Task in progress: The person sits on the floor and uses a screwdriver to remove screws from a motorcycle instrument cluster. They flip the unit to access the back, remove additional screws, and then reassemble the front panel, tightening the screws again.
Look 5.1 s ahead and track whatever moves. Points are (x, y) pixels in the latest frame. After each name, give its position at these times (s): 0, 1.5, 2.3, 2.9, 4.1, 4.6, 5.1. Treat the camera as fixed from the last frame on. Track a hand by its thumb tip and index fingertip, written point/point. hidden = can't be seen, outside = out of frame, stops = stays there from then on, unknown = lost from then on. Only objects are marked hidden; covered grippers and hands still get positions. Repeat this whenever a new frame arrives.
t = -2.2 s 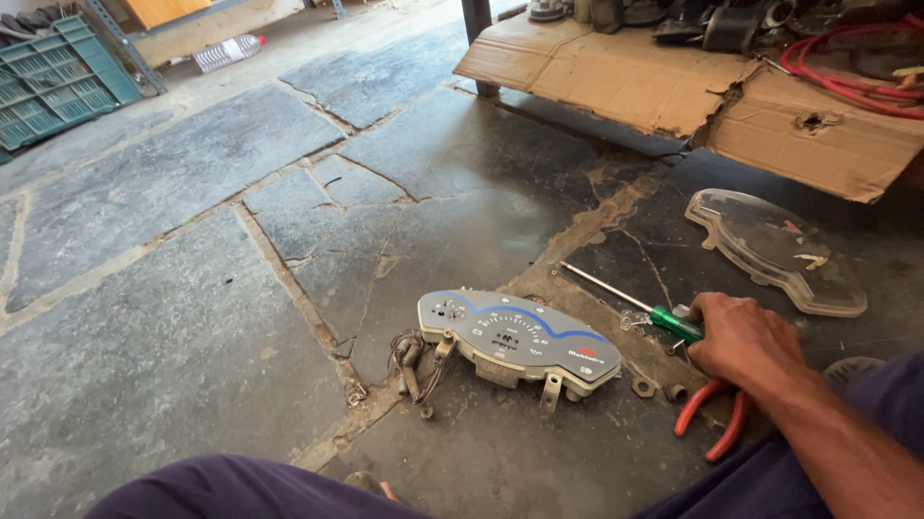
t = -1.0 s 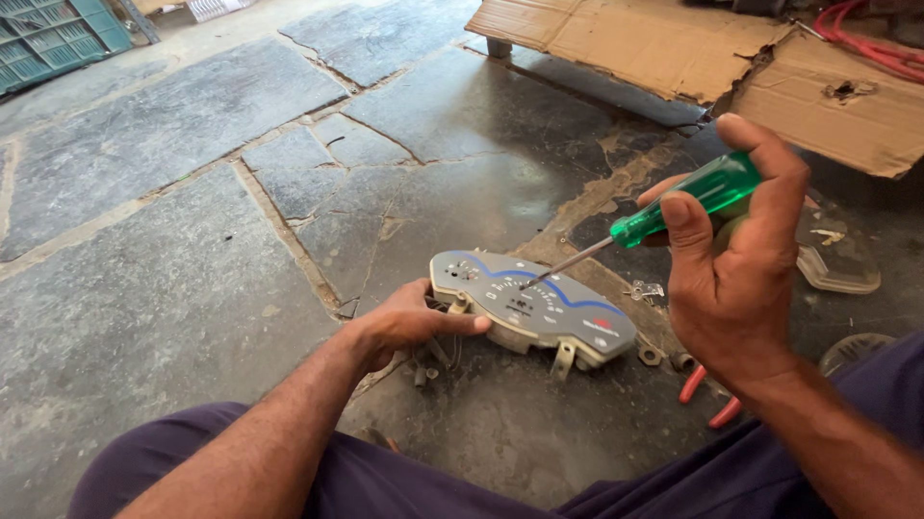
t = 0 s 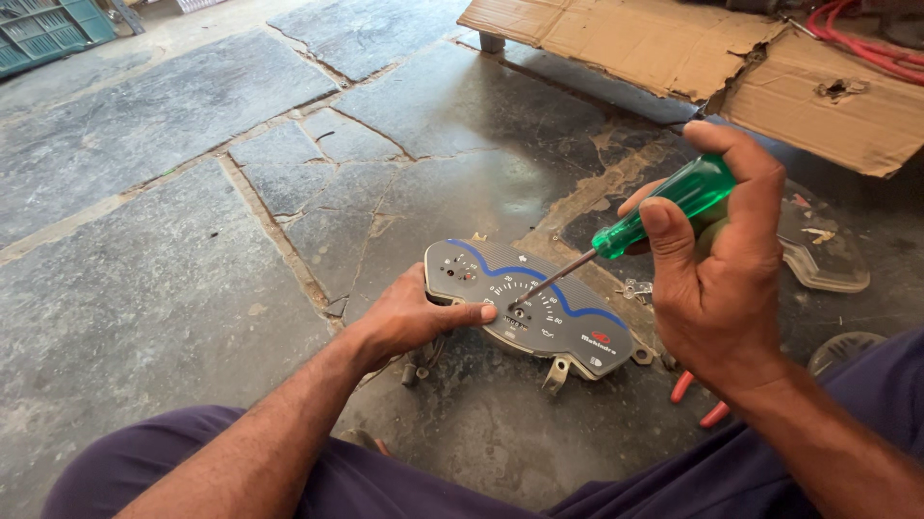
green-handled screwdriver: (611, 242) (550, 213) (571, 216) (574, 222) (554, 215) (558, 220) (573, 220)
right hand: (646, 207)/(692, 147) (547, 160)/(555, 89) (555, 174)/(569, 100) (557, 185)/(571, 102) (546, 188)/(545, 87) (551, 191)/(559, 95) (563, 204)/(574, 103)

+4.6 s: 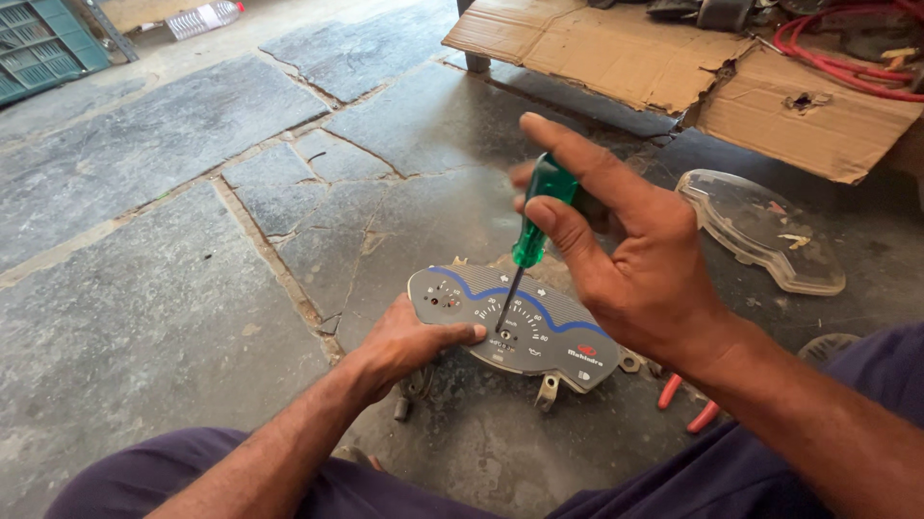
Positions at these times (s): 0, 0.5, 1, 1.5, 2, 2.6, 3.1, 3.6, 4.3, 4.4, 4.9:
green-handled screwdriver: (527, 251) (536, 252) (660, 234) (607, 296) (579, 254) stops
motorcycle instrument cluster: (514, 324) (513, 323) (510, 320) (505, 311) (505, 305) (504, 306) (506, 307) (512, 304) stops
left hand: (480, 335)/(464, 304) (479, 333)/(464, 305) (477, 329)/(462, 302) (473, 333)/(455, 306) (472, 322)/(429, 313) (465, 327)/(442, 325) (426, 254)/(444, 299) (442, 260)/(451, 304) (470, 345)/(428, 282) (472, 342)/(430, 283) (407, 267)/(427, 286)
right hand: (528, 218)/(532, 128) (540, 229)/(546, 134) (695, 222)/(722, 224) (621, 329)/(629, 300) (601, 324)/(597, 290) (578, 345)/(594, 287) (578, 323)/(588, 266) (583, 340)/(584, 267) (588, 345)/(587, 236) (586, 327)/(590, 233) (587, 343)/(584, 260)

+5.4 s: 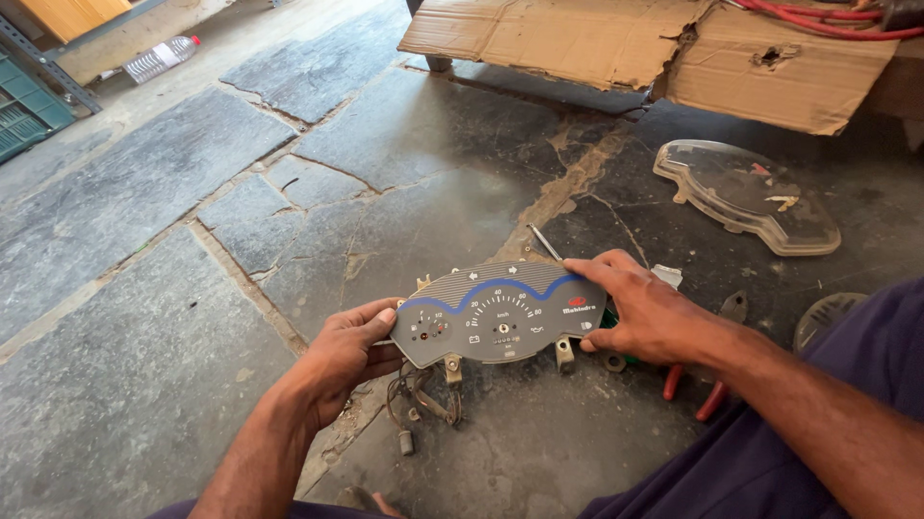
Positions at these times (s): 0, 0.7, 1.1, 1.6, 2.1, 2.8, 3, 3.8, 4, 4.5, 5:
green-handled screwdriver: (556, 258) (556, 258) (556, 258) (556, 258) (556, 258) (556, 258) (556, 258) (591, 298) (593, 290) (580, 244) (522, 348)
motorcycle instrument cluster: (500, 313) (501, 318) (495, 311) (493, 310) (473, 323) (494, 313) (491, 311) (506, 285) (509, 284) (458, 272) (447, 268)
left hand: (388, 310)/(411, 306) (390, 309)/(415, 305) (424, 320)/(405, 315) (429, 335)/(399, 320) (396, 289)/(403, 319) (437, 348)/(396, 307) (441, 353)/(394, 305) (449, 368)/(453, 317) (451, 350)/(450, 310) (406, 289)/(397, 268) (401, 299)/(383, 270)
right hand: (580, 348)/(566, 261) (567, 305)/(578, 278) (560, 307)/(567, 274) (562, 310)/(567, 274) (562, 282)/(553, 272) (581, 275)/(581, 269) (580, 270)/(577, 265) (583, 348)/(600, 292) (588, 326)/(605, 288) (572, 273)/(558, 217) (520, 365)/(505, 333)

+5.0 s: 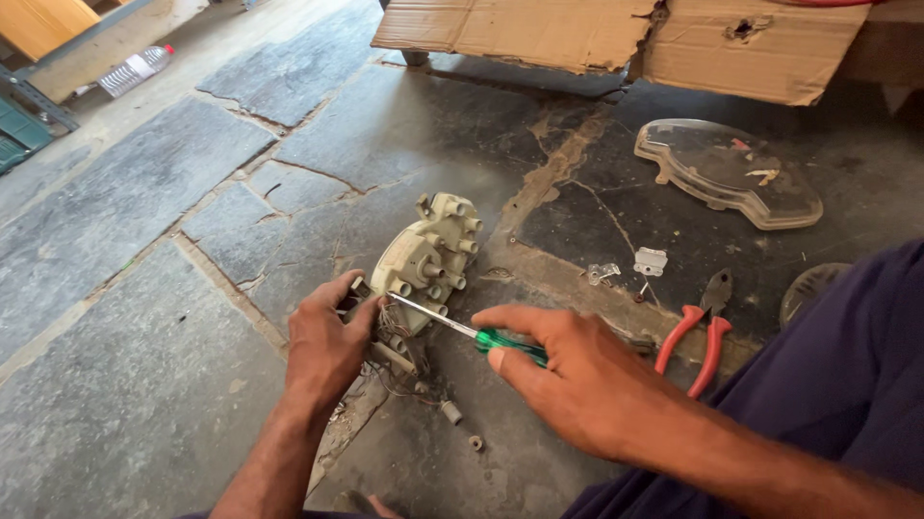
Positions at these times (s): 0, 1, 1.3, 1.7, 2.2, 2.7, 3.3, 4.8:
green-handled screwdriver: (487, 339) (476, 331) (469, 335) (477, 337) (474, 282) (468, 309) (501, 294) (513, 298)
motorcycle instrument cluster: (424, 264) (423, 262) (423, 261) (423, 262) (418, 257) (404, 259) (409, 264) (405, 267)
left hand: (380, 297)/(361, 269) (380, 301)/(372, 274) (376, 305)/(367, 276) (379, 306)/(374, 277) (383, 299)/(367, 273) (372, 301)/(367, 285) (351, 300)/(369, 276) (345, 309)/(376, 281)
right hand: (494, 355)/(480, 325) (502, 322)/(480, 327) (477, 348)/(464, 317) (485, 336)/(476, 322) (529, 272)/(523, 263) (529, 291)/(514, 296) (568, 263)/(549, 292) (590, 259)/(566, 292)

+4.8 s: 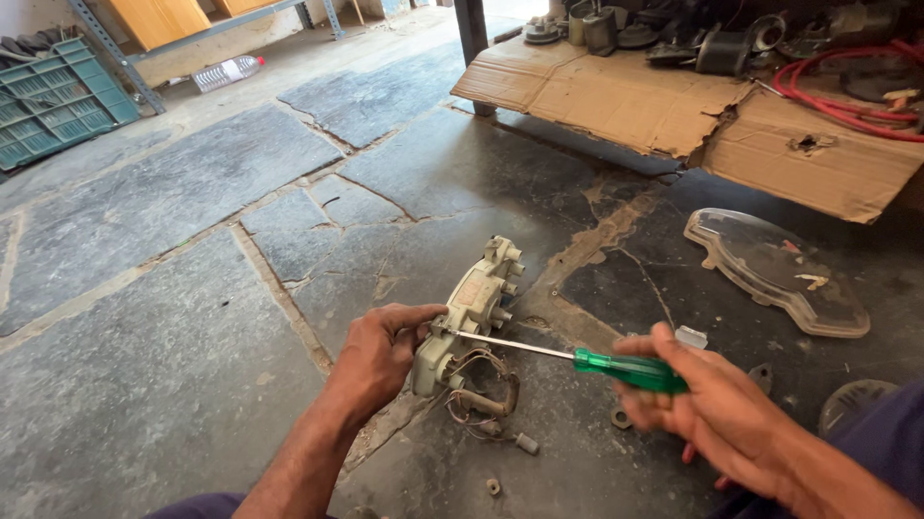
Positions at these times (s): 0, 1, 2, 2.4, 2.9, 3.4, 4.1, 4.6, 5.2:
green-handled screwdriver: (580, 359) (587, 369) (589, 359) (591, 378) (564, 398) (560, 401) (549, 403) (541, 409) (541, 420)
motorcycle instrument cluster: (472, 307) (473, 316) (480, 310) (482, 313) (489, 315) (497, 321) (506, 322) stops
left hand: (409, 335)/(443, 315) (410, 345)/(446, 322) (423, 337)/(453, 319) (430, 332)/(456, 318) (435, 338)/(467, 326) (447, 337)/(474, 323) (457, 341)/(476, 331) (470, 346)/(477, 339) (480, 329)/(447, 369)
right hand: (657, 335)/(624, 363) (648, 352)/(634, 358) (648, 351)/(628, 361) (639, 365)/(626, 390) (567, 395)/(572, 420) (566, 408)/(560, 417) (551, 407)/(552, 419) (549, 414)/(553, 429) (542, 424)/(543, 437)

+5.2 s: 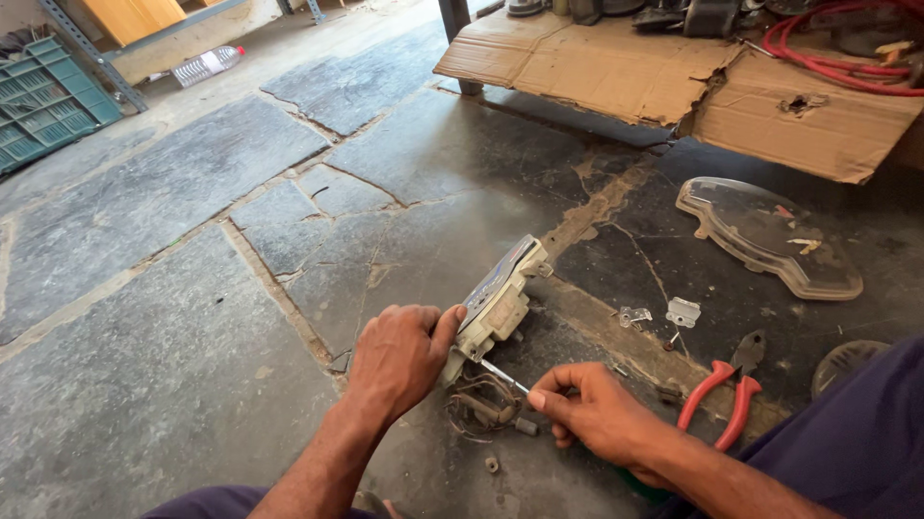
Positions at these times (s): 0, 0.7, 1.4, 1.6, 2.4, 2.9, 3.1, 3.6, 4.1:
motorcycle instrument cluster: (491, 303) (492, 309) (492, 314) (497, 316) (491, 316) (490, 313) (485, 312) (483, 318) (494, 326)
left hand: (463, 307)/(434, 348) (446, 313)/(442, 324) (454, 335)/(444, 334) (462, 332)/(447, 338) (455, 332)/(443, 333) (451, 309)/(430, 345) (419, 331)/(389, 349) (443, 404)/(410, 427) (457, 364)/(453, 362)

